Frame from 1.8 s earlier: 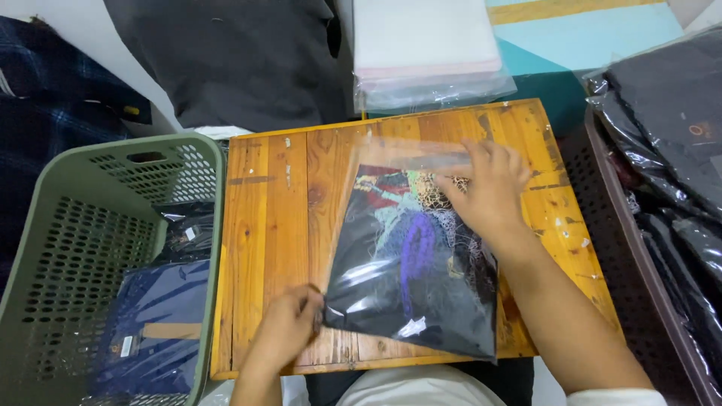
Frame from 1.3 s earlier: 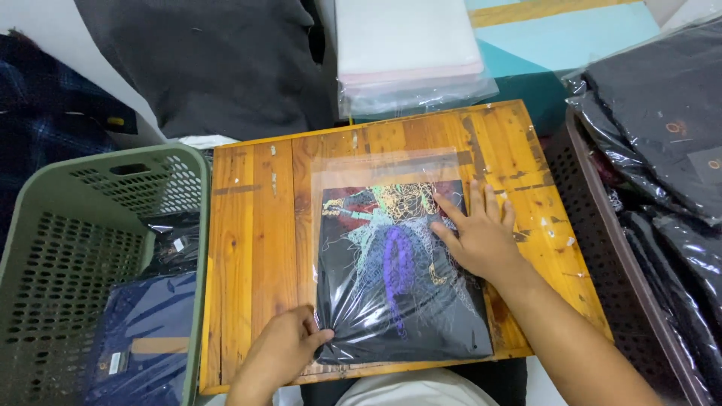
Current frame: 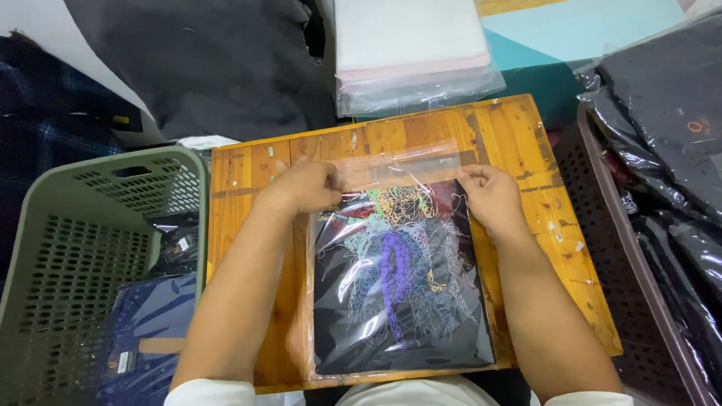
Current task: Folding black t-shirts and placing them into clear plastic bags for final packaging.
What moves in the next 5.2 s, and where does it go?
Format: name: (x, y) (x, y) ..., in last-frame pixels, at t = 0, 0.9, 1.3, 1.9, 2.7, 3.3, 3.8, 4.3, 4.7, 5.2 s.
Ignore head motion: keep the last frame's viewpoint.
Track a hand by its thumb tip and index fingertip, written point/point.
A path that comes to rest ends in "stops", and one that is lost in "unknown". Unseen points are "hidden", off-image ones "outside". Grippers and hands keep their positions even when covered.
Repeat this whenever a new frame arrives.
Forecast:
black printed t-shirt in clear bag: (399, 273) (398, 273) (398, 274) (398, 275) (397, 271) (373, 265) (376, 263) (379, 264) (390, 264) (381, 254)
thin clear adhesive backing strip: hidden hidden hidden hidden hidden hidden hidden (336, 154) (437, 117) (636, 81)
left hand: (338, 197)/(335, 190) (355, 195)/(337, 200) (352, 194)/(326, 203) (330, 200)/(327, 191) (313, 184)/(315, 174) (315, 170)/(317, 161) (324, 174)/(328, 163) (318, 170)/(320, 159) (304, 170)/(300, 148) (281, 171)/(274, 155)
right hand: (461, 174)/(464, 172) (463, 176)/(461, 175) (463, 174)/(462, 175) (463, 177)/(464, 178) (462, 176)/(478, 163) (317, 167)/(313, 161) (324, 158)/(322, 161) (344, 143)/(343, 146) (471, 83)/(470, 88) (638, 116)/(634, 118)

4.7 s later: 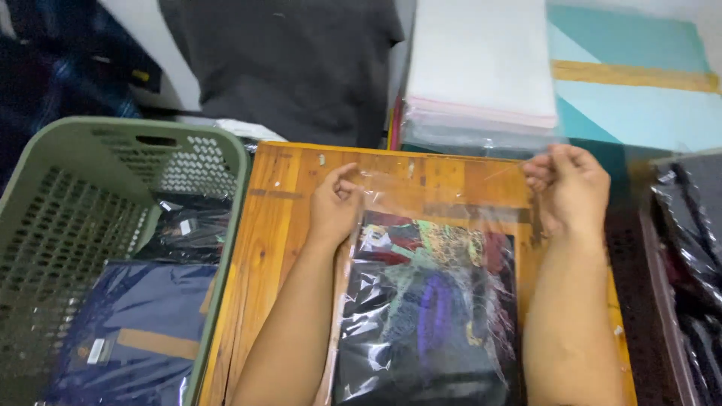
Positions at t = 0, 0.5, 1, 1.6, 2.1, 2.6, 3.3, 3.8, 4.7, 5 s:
black printed t-shirt in clear bag: (429, 310) (416, 295) (414, 293) (416, 292) (416, 291) (417, 289) (431, 290) (434, 289) (433, 296) (432, 297)
thin clear adhesive backing strip: (508, 170) outside (618, 197) hidden hidden hidden hidden hidden hidden hidden
left hand: (356, 191)/(356, 166) (332, 186)/(327, 167) (334, 207)/(321, 196) (337, 201)/(332, 192) (343, 199)/(341, 189) (351, 196)/(349, 182) (361, 188)/(359, 180) (364, 189)/(369, 180) (396, 202)/(418, 166) (399, 193)/(399, 197)
right hand: (554, 148)/(552, 153) outside/(717, 226) (606, 214)/(606, 218) (491, 197)/(511, 163) (476, 202)/(482, 183) (494, 208)/(494, 193) (503, 202)/(511, 180) (493, 202)/(503, 175) (455, 207)/(455, 198) (458, 209)/(461, 198)

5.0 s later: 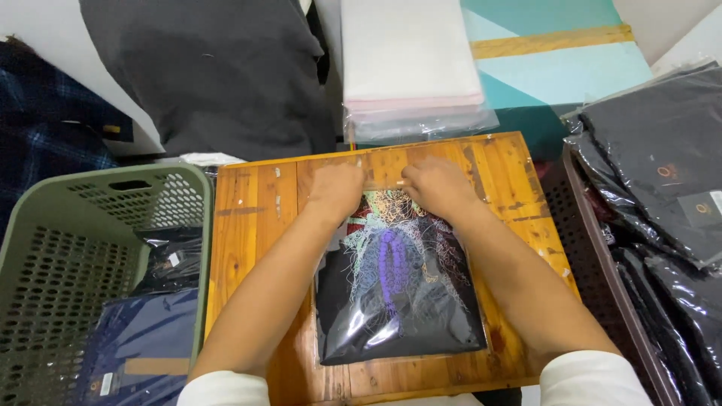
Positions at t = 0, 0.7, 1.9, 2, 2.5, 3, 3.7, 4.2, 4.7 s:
left hand: (351, 185)/(352, 189) (340, 193)/(342, 197) (318, 201)/(324, 202) (316, 204)/(325, 204) (321, 217)/(329, 210) (320, 226)/(331, 215) (315, 242)/(324, 228) (340, 226)/(343, 212) (327, 271)/(324, 236)
right hand: (407, 190)/(409, 179) (436, 186)/(442, 183) (457, 194)/(455, 195) (456, 195)/(453, 195) (457, 212)/(453, 204) (459, 220)/(451, 208) (462, 237)/(454, 212) (418, 215)/(411, 195) (375, 267)/(366, 225)

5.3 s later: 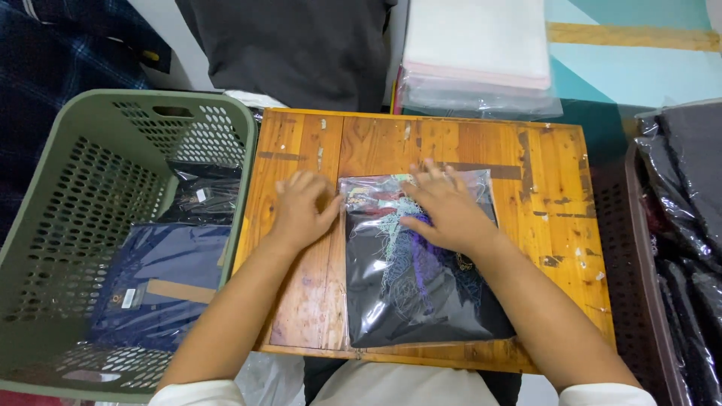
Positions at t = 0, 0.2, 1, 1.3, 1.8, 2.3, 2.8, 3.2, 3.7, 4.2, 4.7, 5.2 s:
black printed t-shirt in clear bag: (422, 257) (420, 258) (421, 259) (423, 257) (419, 253) (429, 228) (425, 228) (424, 226) (420, 228) (464, 237) (419, 234) (426, 243)
left hand: (340, 198)/(335, 200) (379, 226)/(378, 190) (427, 202)/(405, 177) (428, 201)/(405, 177) (421, 215)/(394, 174) (397, 215)/(371, 181) (430, 211)/(413, 169) (430, 208)/(412, 167) (329, 234)/(349, 221) (324, 208)/(344, 190) (334, 201)/(346, 210) (359, 225)/(336, 247)
right hand: (397, 221)/(399, 186) (374, 242)/(380, 198) (421, 201)/(433, 172) (423, 200)/(433, 170) (395, 316)/(407, 248) (452, 232)/(454, 201) (419, 217)/(439, 175) (422, 215)/(438, 177) (502, 267)/(483, 257) (560, 230)/(547, 230) (494, 211)/(495, 203) (492, 206)/(503, 209)

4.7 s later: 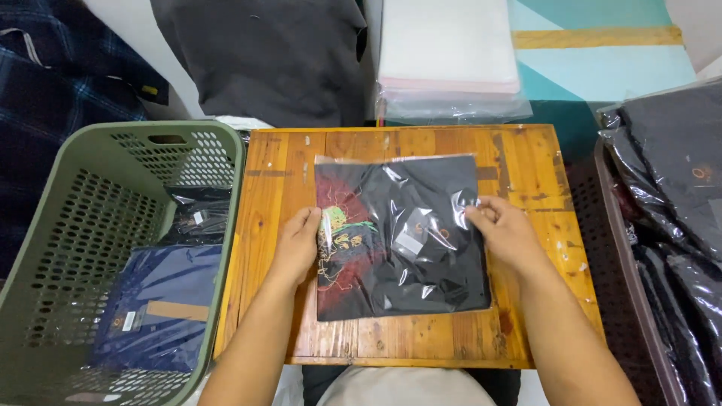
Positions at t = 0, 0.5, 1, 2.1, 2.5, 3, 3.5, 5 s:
black printed t-shirt in clear bag: (400, 237) (407, 245) (414, 246) (255, 242) (134, 212) (153, 209) (158, 204) (211, 211)
left hand: (317, 211)/(329, 219) (340, 231)/(321, 255) (362, 188)/(354, 191) (207, 285)/(223, 278) (126, 243)/(121, 236) (153, 241)/(149, 236) (148, 233)/(145, 231) (251, 219)/(258, 225)
right hand: (470, 209)/(473, 202) (468, 206)/(480, 208) (470, 275)/(480, 262) (300, 192)/(292, 185) (162, 156)/(132, 151) (154, 172)/(134, 172) (169, 169)/(150, 170) (223, 237)/(218, 221)

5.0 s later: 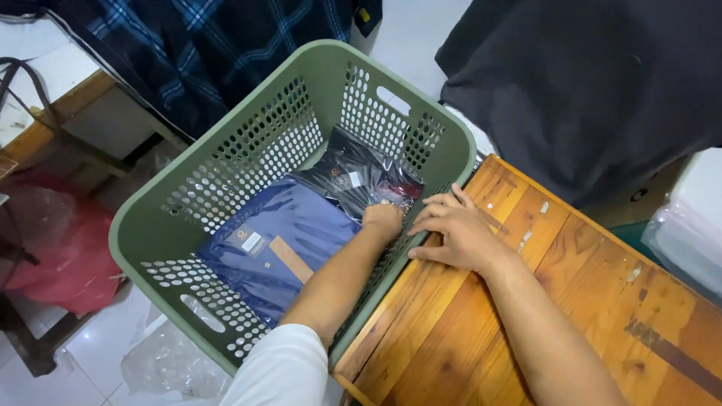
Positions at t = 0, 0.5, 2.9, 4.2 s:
left hand: (394, 215)/(392, 222) (356, 206)/(349, 202) outside outside
right hand: (408, 255)/(411, 235) (406, 262)/(406, 225) outside outside

